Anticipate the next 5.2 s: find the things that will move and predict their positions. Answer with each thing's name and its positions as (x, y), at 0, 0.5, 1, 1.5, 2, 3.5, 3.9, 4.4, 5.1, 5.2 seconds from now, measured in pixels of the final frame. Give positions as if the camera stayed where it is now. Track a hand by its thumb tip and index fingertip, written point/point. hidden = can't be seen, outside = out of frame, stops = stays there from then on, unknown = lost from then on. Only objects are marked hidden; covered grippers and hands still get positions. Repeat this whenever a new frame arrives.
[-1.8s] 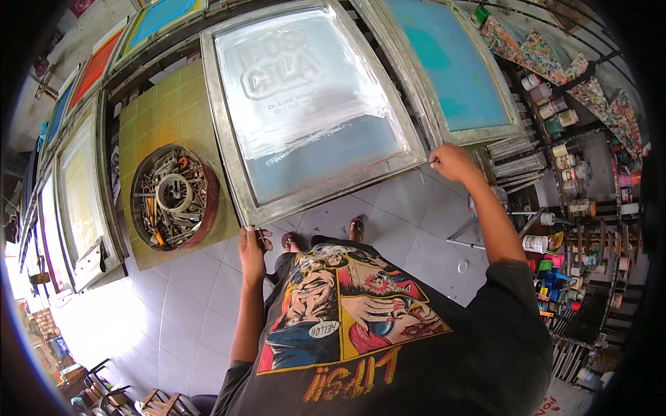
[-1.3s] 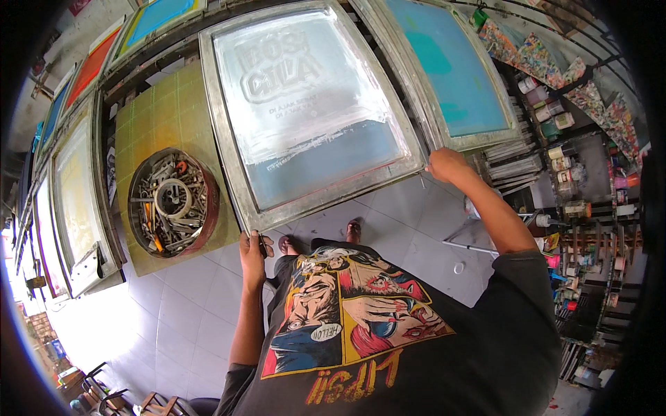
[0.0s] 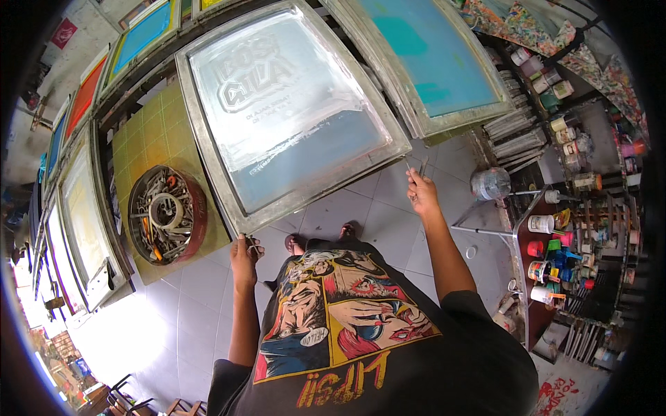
white-inked screen printing frame: (288, 112) (292, 116) (267, 122) (242, 130) (241, 129) (244, 115) (226, 128) (236, 120) (264, 105) (268, 107)
small metal spanner: (421, 171) (419, 166) (419, 172) (280, 232) (278, 225) (267, 226) (269, 226) (282, 212) (271, 227) (272, 227)
small dark hand tool: (254, 248) (253, 249) (259, 249) (250, 222) hidden hidden hidden hidden hidden hidden
left hand: (240, 236)/(250, 239) (238, 235)/(249, 239) (255, 241)/(258, 239) (251, 225)/(257, 216) (259, 213)/(268, 211) (263, 201)/(276, 199) (260, 227)/(249, 209) (288, 224)/(284, 214) (279, 223)/(272, 232) (279, 223)/(271, 233)
right hand: (412, 169)/(409, 174) (411, 171)/(407, 177) (414, 176)/(420, 175) (286, 236)/(289, 231) (285, 229)/(287, 222) (274, 230)/(282, 224) (278, 227)/(282, 217) (283, 191)/(294, 181) (375, 143)/(397, 131) (375, 142)/(398, 130)

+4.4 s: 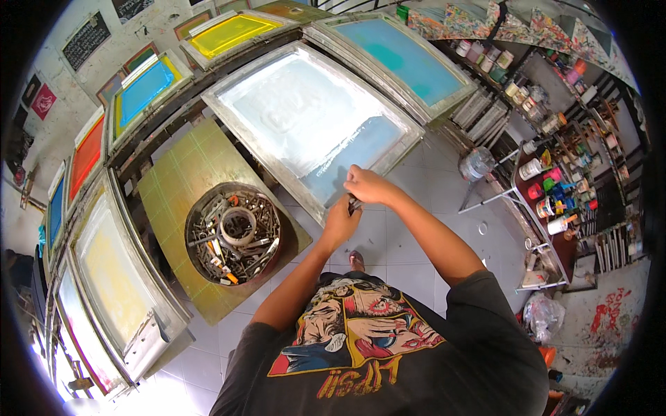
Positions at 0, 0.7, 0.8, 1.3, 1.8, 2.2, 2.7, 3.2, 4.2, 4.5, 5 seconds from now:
small metal spanner: (352, 202) (345, 217) (346, 218) hidden hidden hidden hidden hidden hidden hidden hidden
small dark hand tool: hidden hidden hidden (325, 242) (316, 239) (311, 233) stops
left hand: (361, 207)/(353, 202) (353, 210)/(346, 223) (352, 211)/(345, 224) (341, 236)/(325, 249) (325, 239)/(316, 234) (321, 231)/(319, 239) (321, 228)/(319, 237) stops
right hand: (349, 182)/(353, 175) (396, 138)/(408, 126) (396, 138)/(409, 126) (398, 136)/(411, 125) (343, 231)/(337, 241) (337, 232)/(333, 240) (335, 230)/(331, 234) (332, 232)/(333, 232) (339, 228)/(333, 233) (341, 226)/(334, 232) (349, 238)/(342, 250)

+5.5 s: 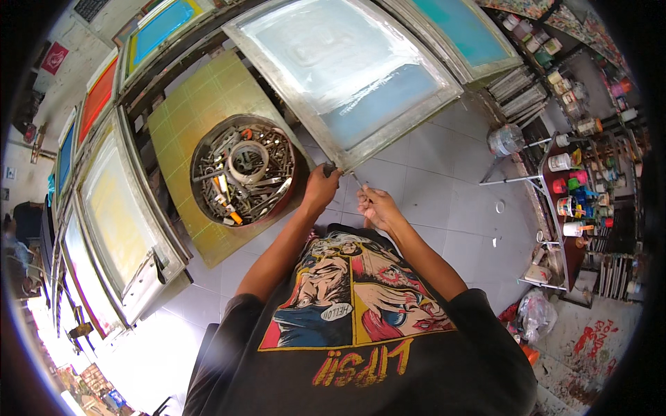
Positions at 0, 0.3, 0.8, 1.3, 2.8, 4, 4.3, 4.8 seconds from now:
small dark hand tool: (329, 168) (329, 175) (260, 229) (232, 283) (233, 209) (232, 214) (230, 216) (228, 219)
Y-shaped socket wrench: (212, 175) (212, 175) (212, 175) (219, 167) (396, 185) (380, 186) stops
long metal bolt: (357, 181) (361, 180) hidden hidden (311, 199) stops
left hand: (340, 170)/(337, 176) (341, 175)/(332, 175) (268, 225)/(273, 218) (229, 279)/(239, 272) (243, 202)/(246, 204) (241, 207)/(243, 210) (240, 207)/(244, 211) (236, 211)/(238, 213)
right hand: (365, 185)/(359, 194) (368, 186)/(360, 194) (293, 168)/(296, 162) (225, 168)/(227, 163) (380, 177)/(372, 171) (362, 171)/(369, 174) stops

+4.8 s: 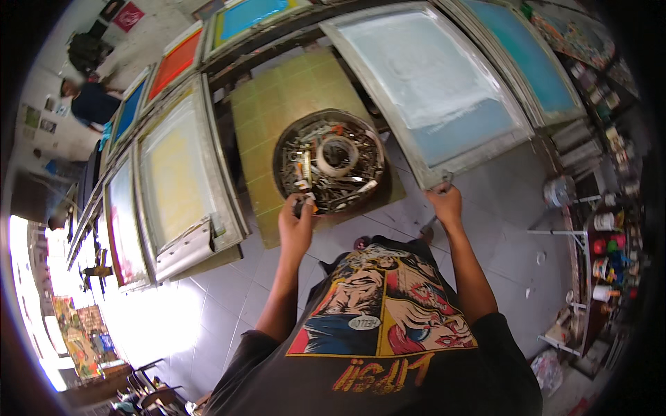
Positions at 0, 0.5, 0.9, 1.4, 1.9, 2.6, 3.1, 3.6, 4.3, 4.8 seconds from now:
small dark hand tool: (300, 206) (290, 214) (291, 217) (294, 185) hidden hidden hidden hidden hidden hidden
Y-shaped socket wrench: (441, 208) (445, 209) (447, 209) (445, 210) (521, 183) (512, 160) (511, 160) (509, 161) (507, 162) (514, 162)
long metal bolt: hidden hidden hidden hidden (515, 153) (503, 143) (505, 143) hidden hidden hidden
left hand: (310, 200)/(310, 203) (301, 207)/(299, 209) (301, 210)/(299, 210) (301, 181)/(294, 179) (255, 163)/(246, 160) (244, 168)/(238, 168) stops
right hand: (428, 192)/(435, 193) (433, 190)/(436, 197) (436, 189)/(436, 193) (428, 193)/(430, 194) (512, 161)/(506, 168) (500, 143)/(501, 146) stops

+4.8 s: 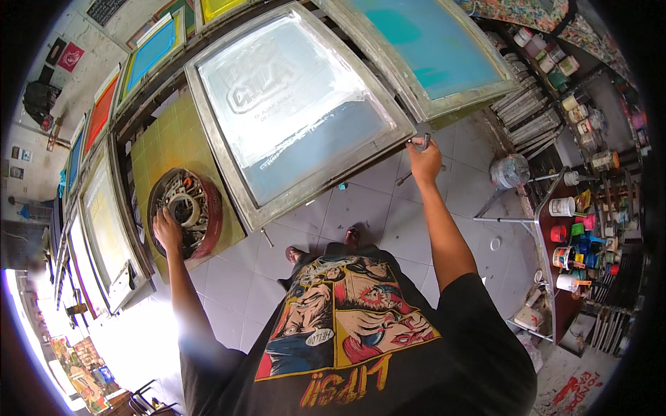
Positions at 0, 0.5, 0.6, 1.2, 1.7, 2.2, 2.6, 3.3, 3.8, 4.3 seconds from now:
Y-shaped socket wrench: (423, 164) (409, 210) (385, 239) (302, 269) (299, 262) (298, 262) (299, 264) (298, 261) (296, 267) (299, 262)
left hand: (167, 212)/(163, 207) (167, 209)/(162, 206) (168, 209)/(164, 205) (175, 247)/(170, 238) (220, 269)/(218, 259) (291, 238)/(296, 241) (286, 237)/(295, 238) (286, 231)/(292, 234) (285, 224)/(286, 232) (287, 222)/(285, 234)
right hand: (409, 145)/(415, 142) (396, 188)/(393, 193) (376, 215)/(370, 224) (292, 250)/(287, 259) (289, 246)/(290, 247) (288, 255)/(291, 243) (317, 276)/(300, 285) (301, 295)/(290, 277) (306, 289)/(300, 266) (290, 284)/(283, 272)

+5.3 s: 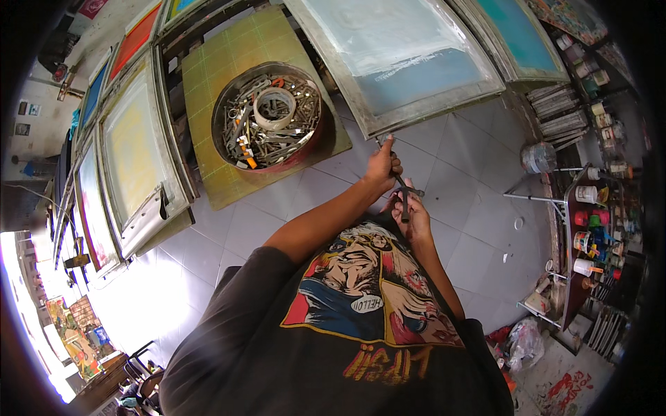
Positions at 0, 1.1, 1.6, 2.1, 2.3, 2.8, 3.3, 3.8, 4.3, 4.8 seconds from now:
Y-shaped socket wrench: (405, 188) (395, 192) (402, 193) (392, 195) (388, 194) (400, 194) (390, 194) stops
left hand: (389, 136)/(387, 150) (390, 139)/(382, 151) (388, 148)/(384, 152) (382, 153)/(384, 160) stops
right hand: (407, 198)/(406, 182) (381, 225)/(372, 213) (394, 207)/(387, 193) (398, 208)/(398, 191) (375, 229)/(370, 205) (395, 208)/(406, 187) (391, 203)/(386, 197) (389, 200)/(389, 191) (393, 193)/(392, 196) (392, 187)/(386, 191)

